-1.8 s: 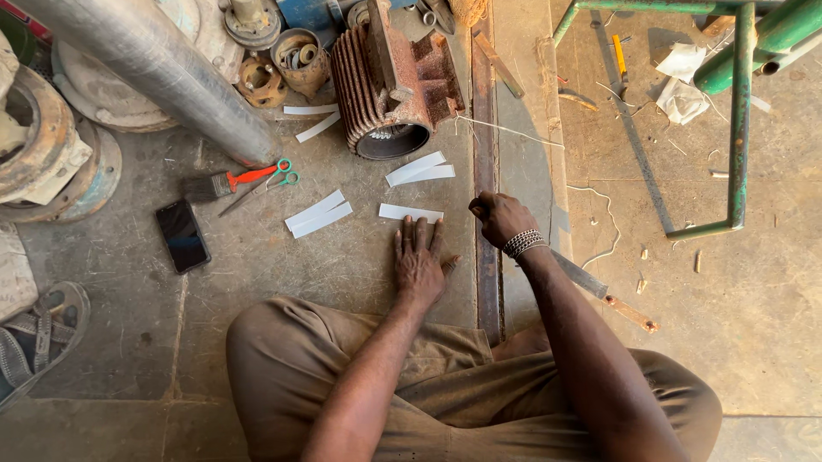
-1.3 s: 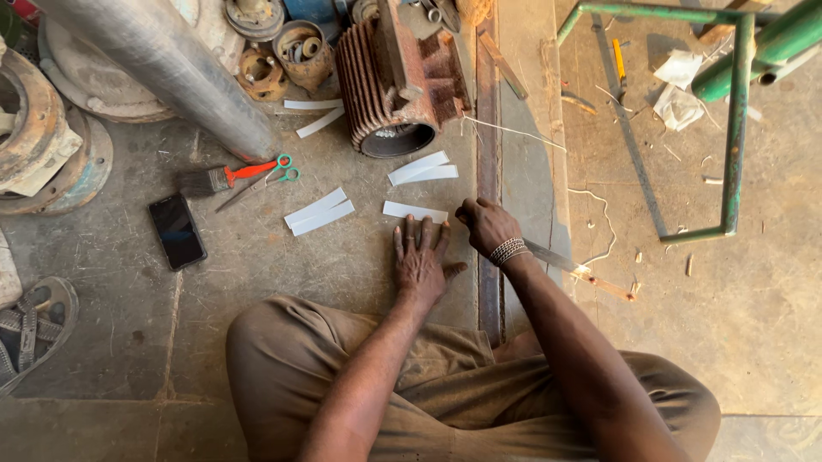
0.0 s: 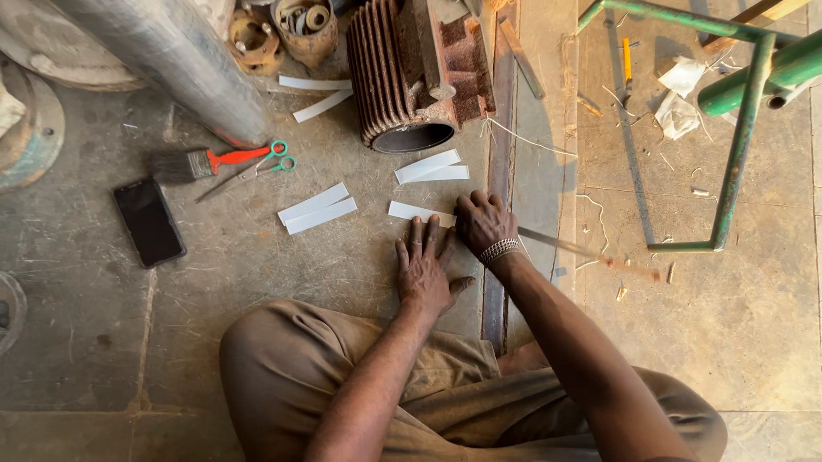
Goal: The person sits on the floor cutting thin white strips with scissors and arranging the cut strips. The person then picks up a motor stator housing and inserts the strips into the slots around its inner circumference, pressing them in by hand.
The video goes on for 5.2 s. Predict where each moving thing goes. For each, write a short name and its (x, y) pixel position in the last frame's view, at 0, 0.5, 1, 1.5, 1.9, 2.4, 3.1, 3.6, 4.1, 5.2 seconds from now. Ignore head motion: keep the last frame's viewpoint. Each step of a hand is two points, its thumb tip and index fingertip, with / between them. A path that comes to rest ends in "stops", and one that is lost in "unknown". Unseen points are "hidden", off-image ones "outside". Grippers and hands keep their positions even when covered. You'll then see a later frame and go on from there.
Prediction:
long metal blade: (565, 245) (571, 255) (571, 273) (570, 280) (569, 279) (566, 278) (568, 278) (568, 278) (562, 231) (565, 231)
white insulation strip: (420, 214) (422, 214) (308, 203) (300, 208) stops
white insulation strip: (441, 175) (441, 175) (441, 175) (444, 171) (434, 169) (376, 193) (423, 202) stops
white insulation strip: (428, 164) (428, 164) (428, 164) (435, 159) (428, 162) (383, 165) stops
white insulation strip: (313, 203) (313, 203) (291, 219) stops
left hand: (474, 280)/(451, 230) (469, 274)/(450, 223) (382, 218)/(341, 189) (410, 182)/(403, 143) (401, 185)/(402, 162) (379, 218)/(382, 188) (461, 251)/(440, 208) (461, 251)/(444, 208) (465, 252)/(450, 209) (474, 266)/(455, 215)
right hand: (458, 221)/(463, 212) (461, 211)/(465, 206) (482, 222)/(483, 217) (480, 228)/(479, 217) (478, 226)/(479, 215) (476, 224)/(479, 217) (480, 225)/(483, 218) (481, 226)/(484, 218) (456, 210)/(458, 205) (462, 211)/(464, 205)

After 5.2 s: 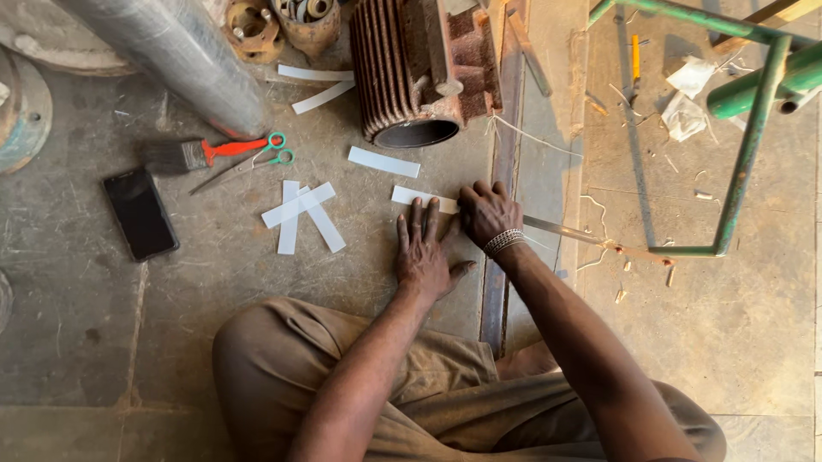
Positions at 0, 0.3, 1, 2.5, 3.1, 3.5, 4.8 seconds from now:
long metal blade: (568, 232) (555, 247) (569, 248) (570, 283) (572, 281) (561, 231) (561, 242)
left hand: (473, 265)/(456, 213) (474, 261)/(455, 206) (474, 267)/(457, 217) (466, 240)/(440, 196) (464, 249)/(449, 201) (469, 255)/(454, 206) (475, 261)/(458, 207)
right hand: (463, 208)/(466, 203) (465, 203)/(467, 198) (461, 219)/(466, 214) (486, 220)/(487, 207) (483, 214)/(489, 205) (465, 209)/(461, 201) (475, 206)/(470, 198)

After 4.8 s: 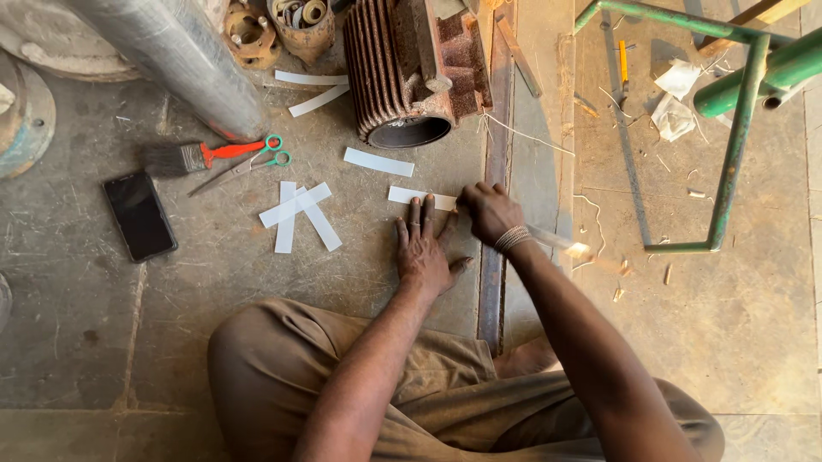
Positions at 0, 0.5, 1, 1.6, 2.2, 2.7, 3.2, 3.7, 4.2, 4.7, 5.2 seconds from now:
long metal blade: (555, 240) (564, 247) (564, 259) (561, 258) (553, 221) (556, 225) (554, 235) (558, 240) (545, 235) (554, 218) (552, 221)
white insulation strip: (423, 199) (367, 205) (313, 205) stops
white insulation strip: (379, 162) (379, 162) (384, 163) (412, 194) stops
left hand: (471, 261)/(453, 208) (425, 249)/(397, 203) (433, 215)/(406, 172) (458, 250)/(437, 201) (463, 255)/(442, 206) (473, 247)/(446, 194) (463, 260)/(442, 209) (467, 265)/(443, 209) (464, 254)/(444, 197) stops
right hand: (469, 207)/(464, 200) (474, 201)/(472, 192) (479, 219)/(476, 208) (477, 216)/(477, 204) (451, 208)/(454, 203) (458, 192)/(457, 185) (458, 211)/(456, 204) (451, 206)/(454, 199) (452, 192)/(451, 184) (453, 196)/(453, 190) (457, 200)/(456, 193)

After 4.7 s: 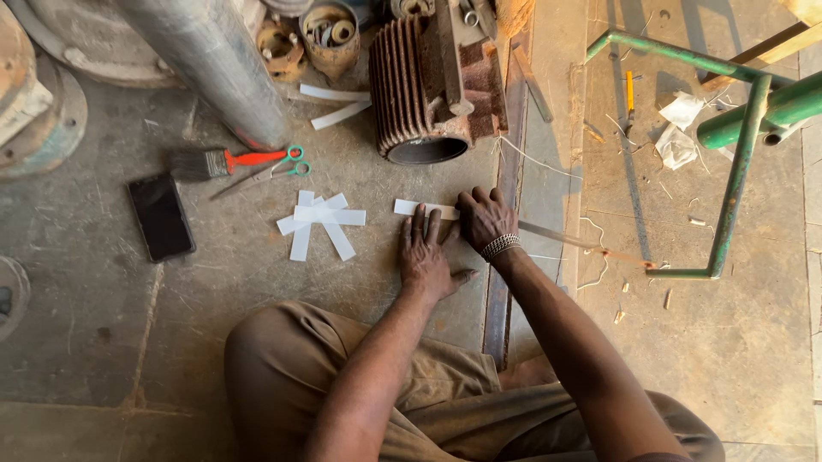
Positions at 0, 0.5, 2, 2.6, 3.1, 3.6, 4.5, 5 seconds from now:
long metal blade: (560, 239) (560, 242) (591, 313) (592, 314) (593, 318) (591, 315) (563, 250) (566, 265)
left hand: (473, 276)/(455, 221) (473, 276)/(455, 215) (426, 227)/(423, 209) (466, 250)/(441, 212) (473, 251)/(447, 210) (469, 264)/(449, 219) (475, 278)/(460, 227) (480, 281)/(464, 231)
right hand: (463, 212)/(463, 207) (467, 216)/(465, 210) (508, 238)/(513, 234) (508, 241)/(513, 235) (507, 242)/(512, 234) (506, 244)/(512, 233) (470, 228)/(465, 223) (482, 217)/(479, 211)

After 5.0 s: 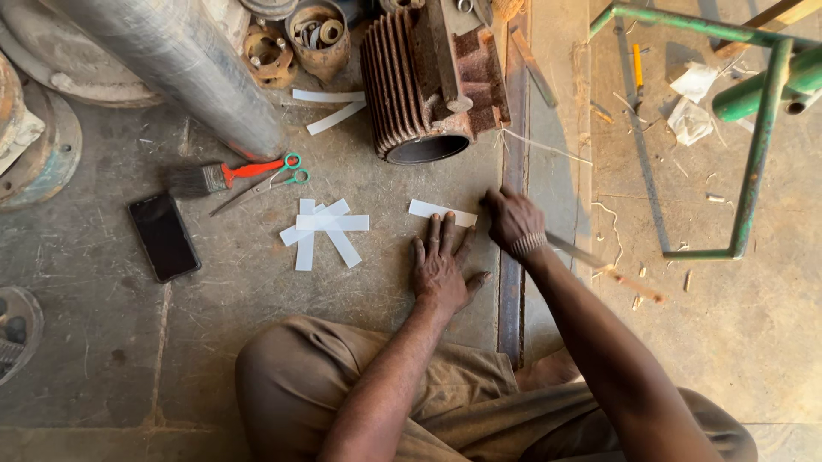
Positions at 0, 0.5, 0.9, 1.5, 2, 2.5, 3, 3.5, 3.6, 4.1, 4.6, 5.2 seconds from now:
long metal blade: (578, 254) (587, 262) (575, 252) (577, 232) (583, 234) (574, 219) (550, 175) (529, 131) stops
white insulation strip: (443, 213) (442, 216) (442, 215) (440, 224) (440, 222) (441, 219) (443, 227) (467, 211) (465, 211) (487, 228) (483, 230) (456, 213)
left hand: (490, 275)/(470, 225) (489, 278)/(470, 228) (492, 275)/(469, 220) (498, 280)/(472, 231) (498, 279)/(472, 229) (477, 253)/(462, 215) (466, 236)/(454, 215) (475, 218)/(461, 207) (471, 220)/(456, 205) (467, 221)/(472, 212) (466, 225)/(480, 223) (450, 206)/(453, 206)
right hand: (489, 209)/(485, 203) (485, 224)/(487, 214) (481, 221)/(483, 216) (479, 222)/(480, 210) (479, 223)/(481, 215) (504, 221)/(488, 210) (523, 269)/(499, 268) (472, 240)/(478, 200) (465, 239)/(474, 204) (474, 239)/(481, 211) (476, 243)/(483, 220) (459, 221)/(466, 210)

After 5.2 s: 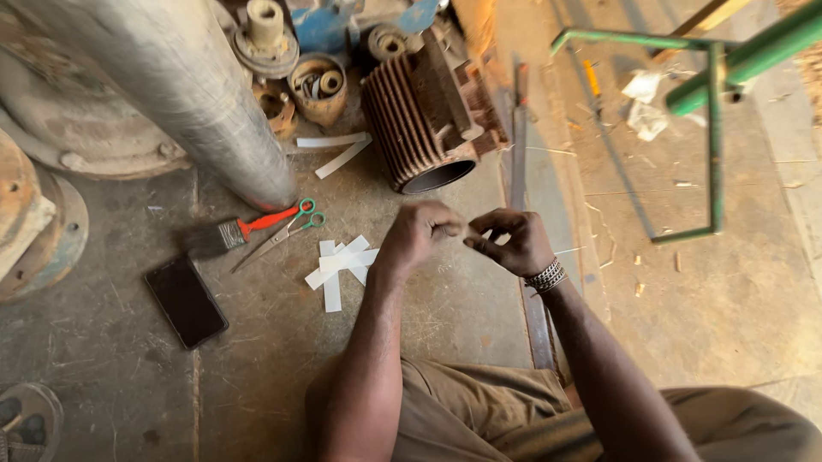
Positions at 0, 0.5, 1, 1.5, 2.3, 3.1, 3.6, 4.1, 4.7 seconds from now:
white insulation strip: (465, 232) (439, 207) (434, 206) hidden hidden (433, 190) (433, 199) (433, 198) hidden
left hand: (458, 227)/(461, 226) (421, 226)/(419, 216) (427, 219)/(424, 205) (432, 211)/(433, 198) (432, 202)/(439, 193) (420, 199)/(419, 201) (406, 201)/(381, 179) stops
right hand: (470, 239)/(474, 228) (427, 196)/(437, 196) (425, 193)/(433, 193) (430, 187)/(441, 194) (426, 186)/(443, 189) (433, 203)/(441, 196) (433, 206)/(440, 200) stops

